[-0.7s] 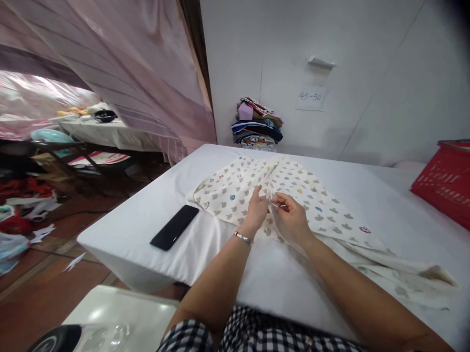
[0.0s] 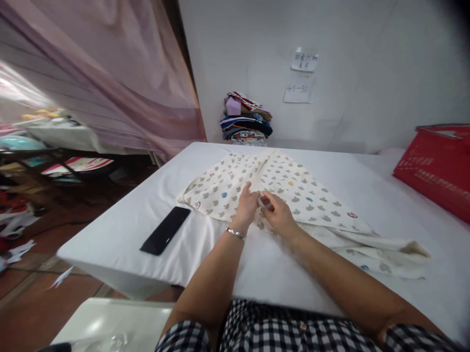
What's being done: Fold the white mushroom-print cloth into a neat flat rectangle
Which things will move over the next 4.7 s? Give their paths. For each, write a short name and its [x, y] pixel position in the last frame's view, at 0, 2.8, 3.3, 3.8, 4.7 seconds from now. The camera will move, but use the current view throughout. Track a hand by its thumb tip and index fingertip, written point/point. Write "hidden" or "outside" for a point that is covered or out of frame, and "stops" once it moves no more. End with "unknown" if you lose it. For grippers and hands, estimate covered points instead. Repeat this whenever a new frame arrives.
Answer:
white mushroom-print cloth: [286, 192] [345, 203] [341, 205] [329, 198] [295, 197]
left hand: [261, 192]/[251, 183] [386, 137]/[384, 133] unknown
right hand: [264, 208]/[258, 193] outside outside outside/[465, 274] outside

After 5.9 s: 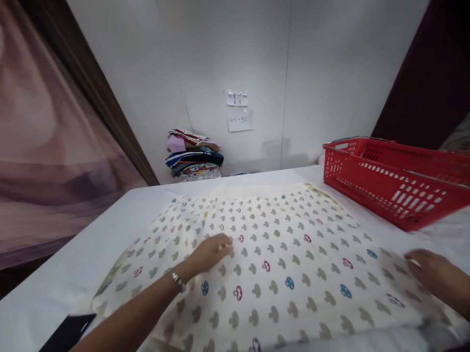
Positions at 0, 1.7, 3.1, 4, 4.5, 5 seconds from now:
white mushroom-print cloth: [246, 249] [249, 236] [252, 230] stops
left hand: [232, 246]/[233, 250] [248, 189]/[247, 187] stops
right hand: [394, 252]/[389, 253] [292, 186]/[292, 181] [322, 182]/[322, 184] [320, 184]/[319, 187] unknown

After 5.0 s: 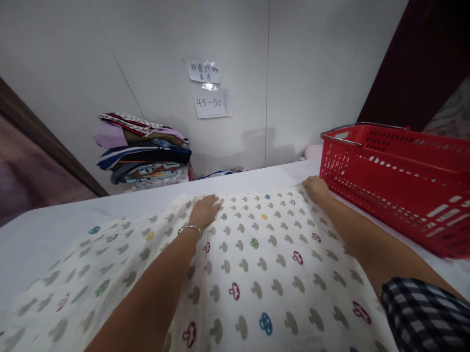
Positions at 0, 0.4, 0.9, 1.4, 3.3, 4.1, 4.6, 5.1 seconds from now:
white mushroom-print cloth: [224, 264] [223, 266] [222, 266] [226, 264] outside outside outside outside
left hand: [219, 204]/[219, 199] [219, 205]/[219, 199] [219, 204]/[219, 199] [219, 204]/[219, 199] outside outside outside [162, 309]/[172, 282]
right hand: [306, 186]/[304, 188] [303, 185]/[301, 185] [300, 188]/[299, 187] [297, 191]/[298, 191] [421, 257]/[407, 247] outside [369, 266]/[360, 247] unknown

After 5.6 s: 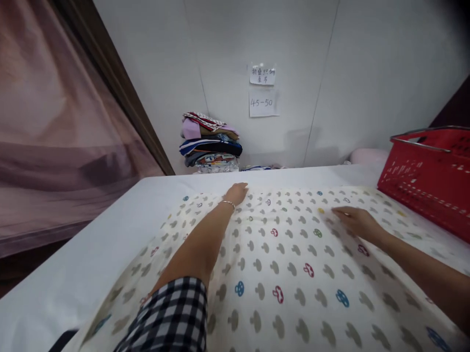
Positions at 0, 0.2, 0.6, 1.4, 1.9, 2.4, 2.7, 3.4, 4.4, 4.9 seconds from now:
white mushroom-print cloth: [275, 254] [275, 250] [274, 243] [273, 240] [273, 239] [274, 245] [272, 258] [282, 289] [287, 305] [290, 318]
left hand: [245, 190]/[246, 185] [248, 193]/[248, 189] [245, 181]/[245, 181] [245, 182]/[245, 182] [245, 181]/[245, 181] [250, 190]/[252, 189] [248, 203]/[250, 196] [253, 245]/[251, 250] [226, 205]/[226, 204] [188, 290]/[189, 269]
right hand: [336, 213]/[332, 212] [301, 193]/[297, 193] [282, 187]/[282, 187] [283, 188]/[283, 187] [288, 188]/[290, 188] [273, 193]/[267, 186] [258, 199]/[258, 200] [277, 226]/[274, 228] [289, 252]/[286, 252] [289, 252]/[286, 252]

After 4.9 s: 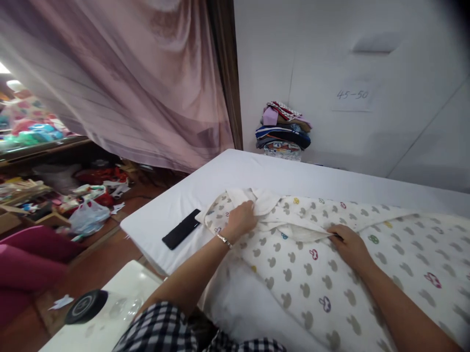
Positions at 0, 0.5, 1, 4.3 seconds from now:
white mushroom-print cloth: [319, 264] [321, 263] [322, 262] [301, 228]
left hand: [252, 218]/[253, 208] [274, 173]/[272, 175] [243, 205]/[245, 194] unknown
right hand: [331, 235]/[328, 236] [331, 236]/[327, 236] [331, 236]/[327, 234] [303, 175]/[304, 172]

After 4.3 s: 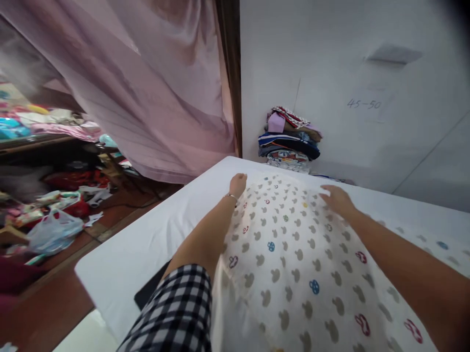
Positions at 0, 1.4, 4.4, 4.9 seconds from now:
white mushroom-print cloth: [323, 264] [368, 292] [340, 260] [340, 259]
right hand: [323, 194]/[323, 190] outside/[294, 347] unknown

